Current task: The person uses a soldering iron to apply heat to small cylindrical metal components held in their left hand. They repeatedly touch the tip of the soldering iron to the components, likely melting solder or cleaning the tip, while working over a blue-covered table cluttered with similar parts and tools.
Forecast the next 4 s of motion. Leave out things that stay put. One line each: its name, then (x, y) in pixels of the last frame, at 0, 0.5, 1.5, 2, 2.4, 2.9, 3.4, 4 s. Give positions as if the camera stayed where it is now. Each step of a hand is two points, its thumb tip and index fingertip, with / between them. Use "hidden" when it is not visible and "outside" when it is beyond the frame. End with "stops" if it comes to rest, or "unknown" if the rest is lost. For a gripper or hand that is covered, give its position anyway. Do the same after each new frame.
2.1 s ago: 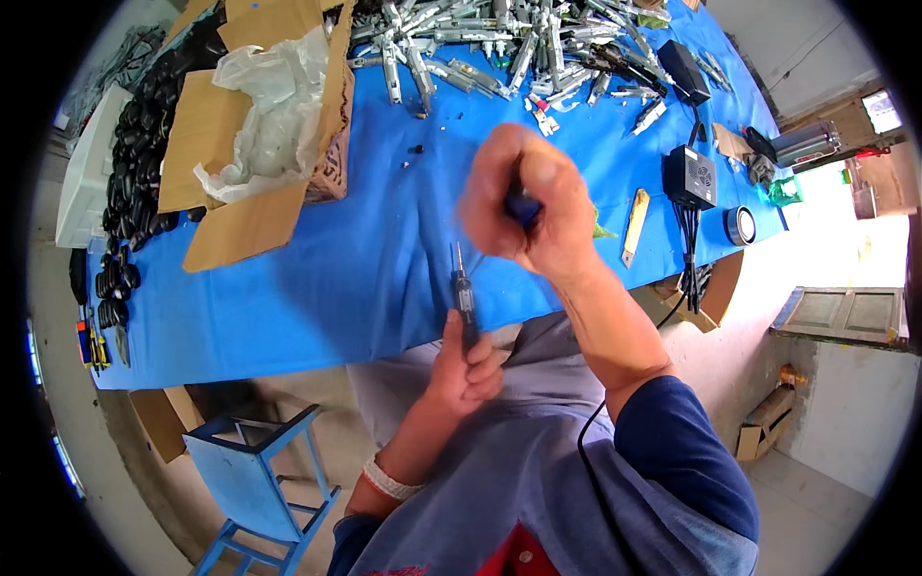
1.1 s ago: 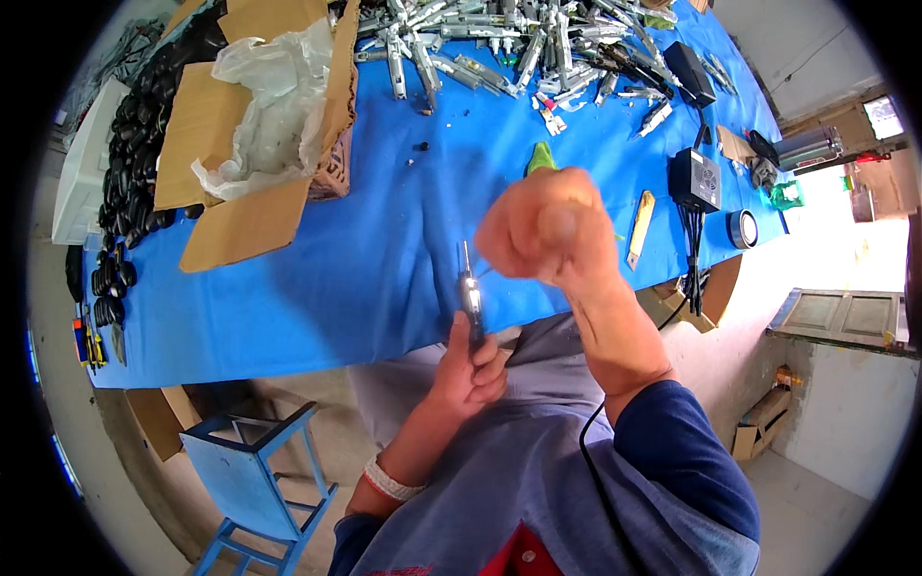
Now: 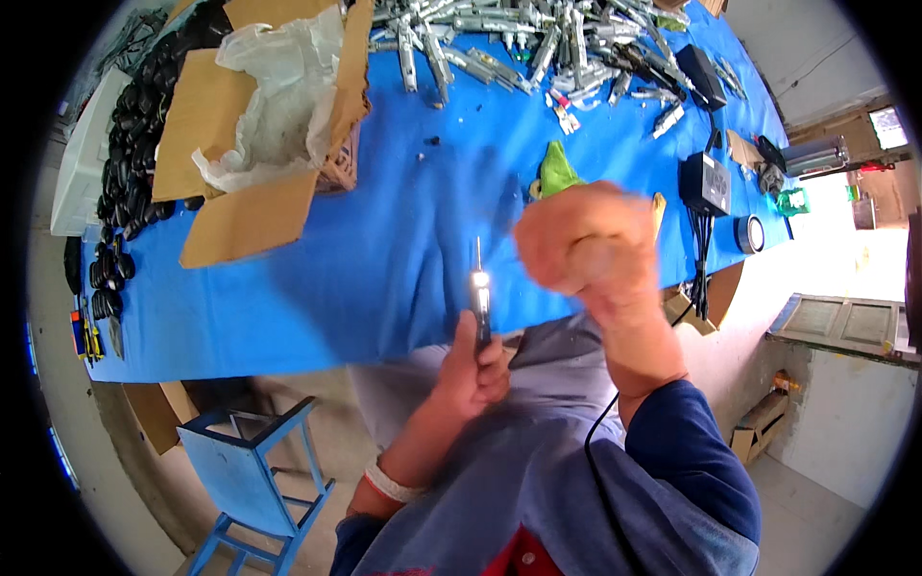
blue-handled screwdriver: (600, 293) (624, 308) (589, 295) (584, 289) (565, 271) (559, 252) (563, 264) (553, 251)
right hand: (570, 261)/(561, 266) (736, 306)/(696, 330) (698, 290)/(658, 317) (695, 276)/(650, 303) (679, 228)/(631, 262) (656, 194)/(631, 234) (678, 219)/(628, 246) (651, 188)/(619, 229)

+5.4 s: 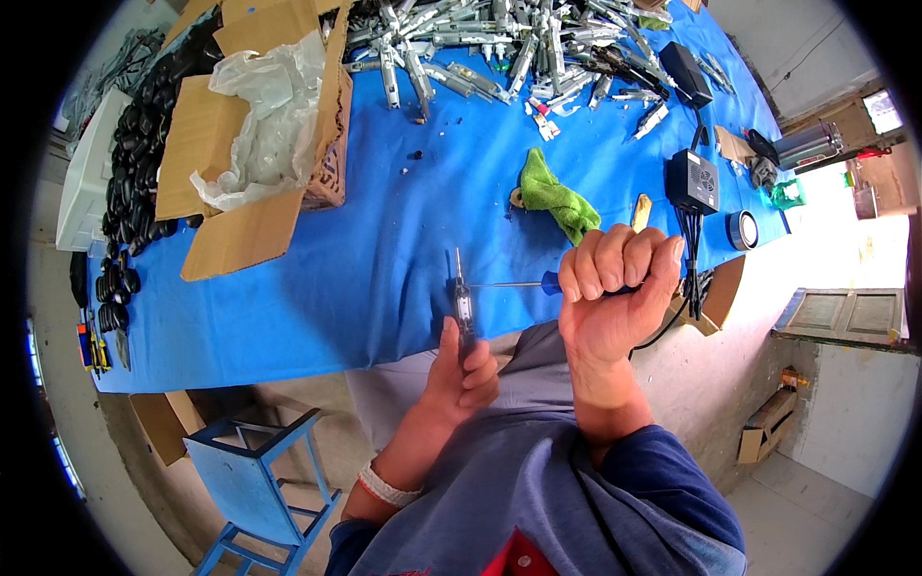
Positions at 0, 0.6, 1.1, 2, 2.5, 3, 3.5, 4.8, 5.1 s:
blue-handled screwdriver: (553, 284) (534, 280) (515, 281) (499, 277) (502, 263) (468, 276) (475, 275) (495, 252) (503, 267)
right hand: (683, 239)/(633, 279) (659, 227)/(608, 269) (632, 219)/(581, 277) (590, 212)/(555, 270) (577, 228)/(529, 226) (565, 217)/(517, 260) (580, 222)/(527, 261) (573, 159)/(513, 203) (590, 218)/(552, 226)

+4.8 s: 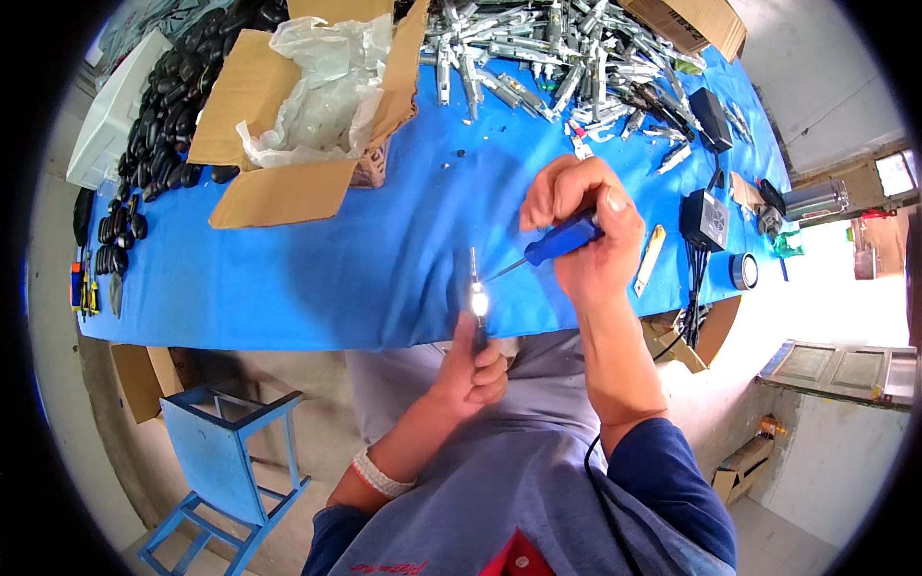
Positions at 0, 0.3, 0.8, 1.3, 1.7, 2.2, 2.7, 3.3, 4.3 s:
right hand: (624, 181)/(561, 210) (632, 231)/(592, 237) (628, 187)/(585, 208) (598, 198)/(550, 199) (552, 234)/(568, 204) (587, 214)/(583, 189) (565, 229)/(567, 196) (568, 234)/(576, 199) (647, 210)/(610, 251)

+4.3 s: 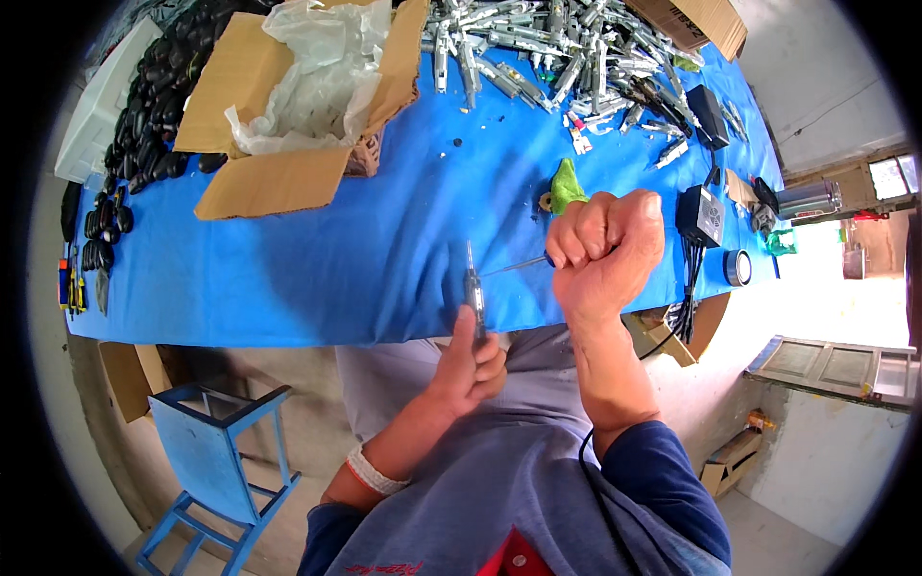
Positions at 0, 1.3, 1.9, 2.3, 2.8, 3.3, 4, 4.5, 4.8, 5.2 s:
blue-handled screwdriver: (552, 258) (606, 232) (560, 287) (552, 286) (549, 237) (565, 252) (565, 252) (565, 252) (565, 252) (613, 286)
right hand: (656, 202)/(616, 242) (680, 214)/(663, 223) (583, 260)/(593, 253) (540, 294)/(547, 279) (547, 238)/(548, 227) (513, 290)/(509, 282) (509, 288)/(508, 280) (564, 267)/(568, 254) (585, 282)/(599, 261) (632, 308)/(643, 294)

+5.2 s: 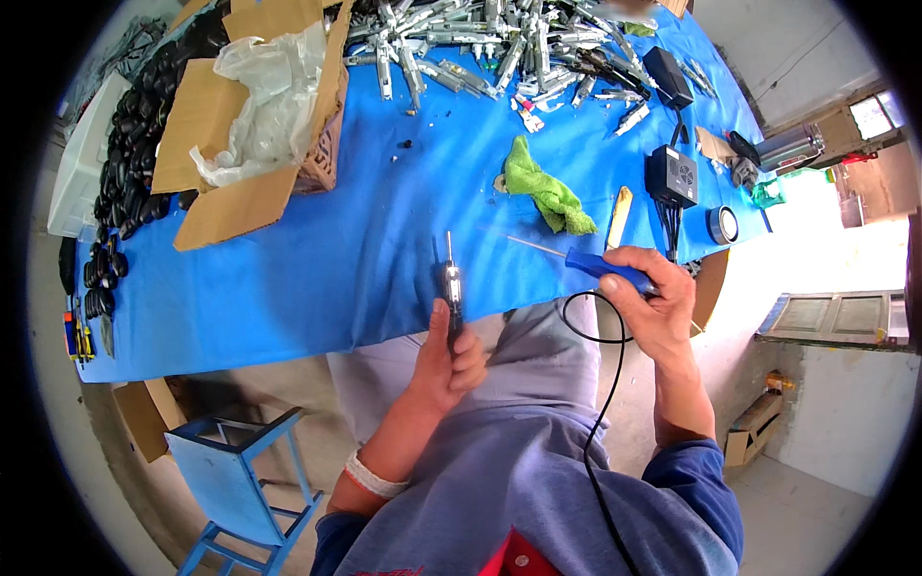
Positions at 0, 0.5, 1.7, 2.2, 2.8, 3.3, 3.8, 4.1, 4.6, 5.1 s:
blue-handled screwdriver: (576, 259) (566, 281) (559, 277) (556, 271) (513, 247) (513, 217) (503, 233) (467, 232) (489, 227) (505, 217)
right hand: (601, 280)/(611, 263) (598, 274)/(605, 274) (592, 265)/(594, 267) (589, 258)/(595, 262) (621, 171)/(579, 197) (603, 114)/(582, 163) (618, 160)/(570, 199) (574, 157)/(544, 208) (587, 169)/(543, 174) (551, 151)/(552, 174)

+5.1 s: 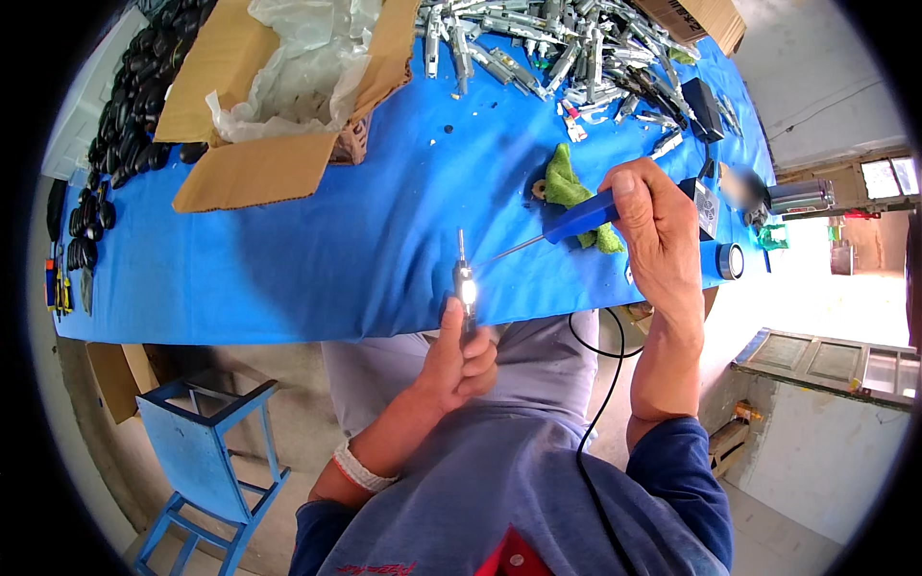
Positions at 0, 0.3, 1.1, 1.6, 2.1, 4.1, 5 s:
right hand: (620, 175)/(608, 194) (613, 186)/(605, 191) (605, 204)/(616, 201) (601, 206)/(619, 198) (605, 206)/(615, 199) (606, 220)/(613, 212) (607, 229)/(608, 205)

